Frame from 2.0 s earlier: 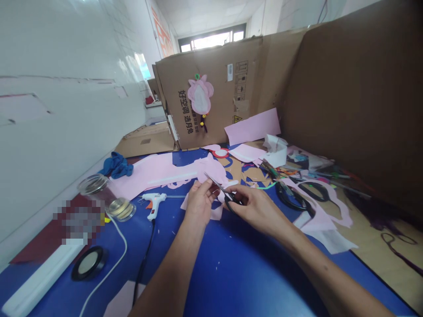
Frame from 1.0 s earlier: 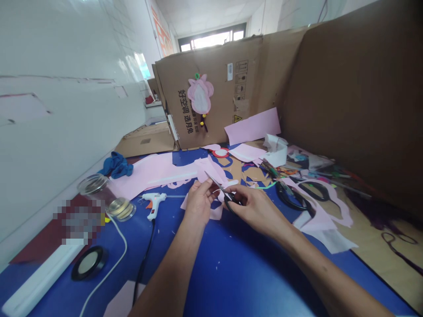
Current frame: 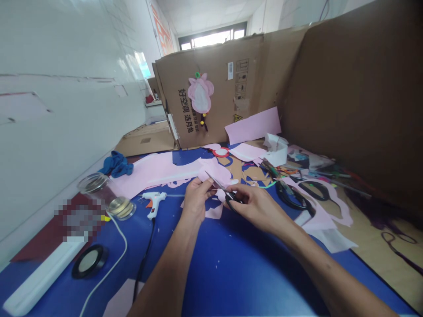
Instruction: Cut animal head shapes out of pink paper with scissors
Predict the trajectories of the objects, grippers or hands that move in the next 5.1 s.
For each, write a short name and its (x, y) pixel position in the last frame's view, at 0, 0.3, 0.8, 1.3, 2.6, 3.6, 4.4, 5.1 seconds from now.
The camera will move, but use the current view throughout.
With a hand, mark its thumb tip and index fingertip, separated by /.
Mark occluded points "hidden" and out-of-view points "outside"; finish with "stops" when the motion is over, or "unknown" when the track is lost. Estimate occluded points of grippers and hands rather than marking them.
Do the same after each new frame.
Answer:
pink paper animal head cutout: (214, 173) (214, 172) (213, 172) (210, 173) (206, 176) (206, 173) stops
left hand: (216, 178)/(214, 177) (216, 177)/(214, 178) (216, 177)/(214, 178) (214, 176)/(213, 177) (202, 175)/(198, 180) (202, 175)/(199, 180) (205, 174)/(202, 179) (203, 174)/(198, 178)
right hand: (230, 201)/(223, 192) (228, 202)/(224, 193) (228, 201)/(223, 194) (224, 202)/(223, 198) (232, 205)/(226, 203) stops

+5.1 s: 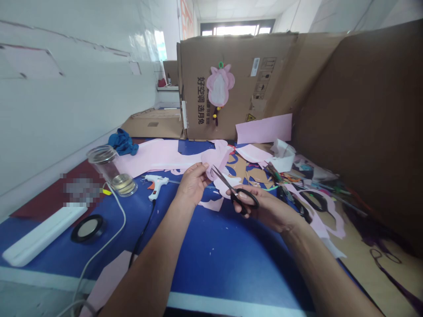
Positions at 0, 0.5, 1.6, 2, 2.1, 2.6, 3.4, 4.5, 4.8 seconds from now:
pink paper animal head cutout: (217, 163) (219, 164) (226, 164) (227, 164) (228, 164) stops
left hand: (212, 165)/(205, 168) (215, 165)/(209, 169) (223, 170)/(219, 174) (224, 170)/(219, 176) (224, 170)/(219, 177) (225, 171)/(218, 178) stops

